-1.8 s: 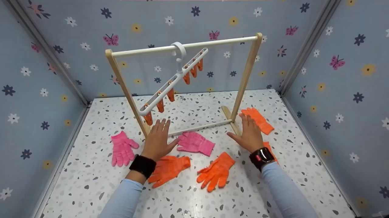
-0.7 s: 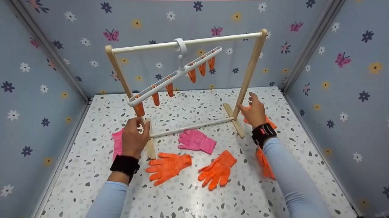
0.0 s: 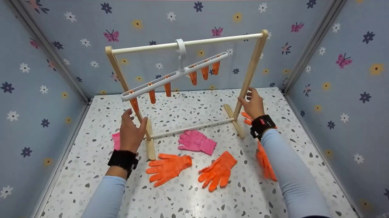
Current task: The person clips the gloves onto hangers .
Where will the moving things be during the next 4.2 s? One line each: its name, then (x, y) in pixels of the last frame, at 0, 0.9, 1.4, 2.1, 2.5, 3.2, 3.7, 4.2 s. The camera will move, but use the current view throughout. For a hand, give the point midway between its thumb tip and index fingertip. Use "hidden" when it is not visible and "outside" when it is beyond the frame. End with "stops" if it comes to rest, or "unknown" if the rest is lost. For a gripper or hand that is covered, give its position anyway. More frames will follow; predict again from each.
wooden rack with white rails: (188, 43) (189, 44) (191, 44) (194, 44) (197, 44) (204, 45) (206, 45) (207, 46)
left hand: (134, 111) (137, 110) (137, 109) (140, 107) (142, 106) (146, 105) (149, 105) (150, 106)
right hand: (239, 90) (236, 90) (237, 91) (241, 94) (244, 96) (249, 99) (251, 101) (252, 104)

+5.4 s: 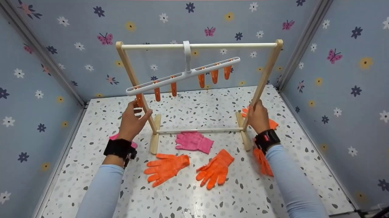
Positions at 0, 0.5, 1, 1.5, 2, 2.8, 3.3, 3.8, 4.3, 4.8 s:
left hand: (142, 102) (139, 103) (137, 103) (136, 97) (137, 91) (141, 94) (149, 100) (153, 100) stops
right hand: (246, 101) (246, 101) (246, 101) (246, 101) (246, 101) (246, 101) (246, 101) (246, 104) (258, 116) (261, 132)

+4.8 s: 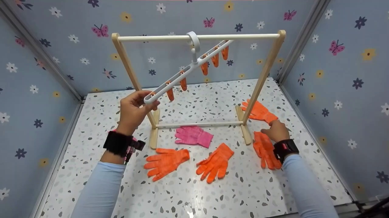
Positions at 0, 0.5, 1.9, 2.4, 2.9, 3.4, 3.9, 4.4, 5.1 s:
orange knit glove: (266, 151) (266, 151) (264, 149) (264, 147) (260, 144) (254, 140) (245, 137) (236, 133) (226, 130)
left hand: (153, 96) (153, 96) (154, 97) (155, 98) (155, 98) (156, 98) (158, 98) (160, 99) (161, 100)
right hand: (261, 125) (260, 135) (259, 135) (260, 131) (254, 128) (245, 123) (237, 120) (230, 119) (221, 118)

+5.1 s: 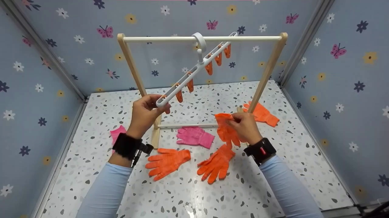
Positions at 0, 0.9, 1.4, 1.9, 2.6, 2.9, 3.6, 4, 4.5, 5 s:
white hanger with orange clips: (201, 64) (201, 64) (204, 64) (204, 64) (205, 64) (205, 64) (208, 65) (209, 66) stops
orange knit glove: (228, 130) (221, 128) (216, 129) (212, 129) (205, 130) (202, 130) (198, 131) (196, 131) (192, 130) (190, 128)
left hand: (164, 100) (168, 102) (173, 103) stops
right hand: (223, 119) (215, 117) (212, 118) (206, 117) (198, 118) (196, 118) (192, 119) (190, 119) (187, 118) (183, 116)

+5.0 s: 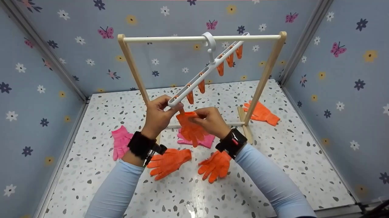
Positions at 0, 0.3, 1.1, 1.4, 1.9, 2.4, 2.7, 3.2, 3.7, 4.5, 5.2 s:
right hand: (184, 116) (183, 115) (181, 112) (181, 112) (180, 113) (181, 112) (182, 112) (186, 109) (190, 100) (186, 91) (184, 90)

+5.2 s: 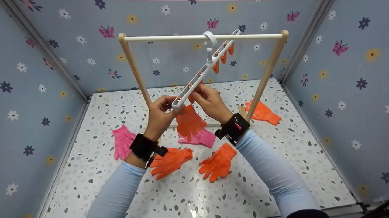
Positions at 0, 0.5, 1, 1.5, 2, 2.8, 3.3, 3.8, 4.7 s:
orange knit glove: (190, 122) (190, 122) (190, 122) (188, 122) (182, 124) stops
left hand: (178, 101) (178, 101) (177, 101) (177, 101) (176, 103) (170, 110) (167, 114) (165, 118) (171, 129)

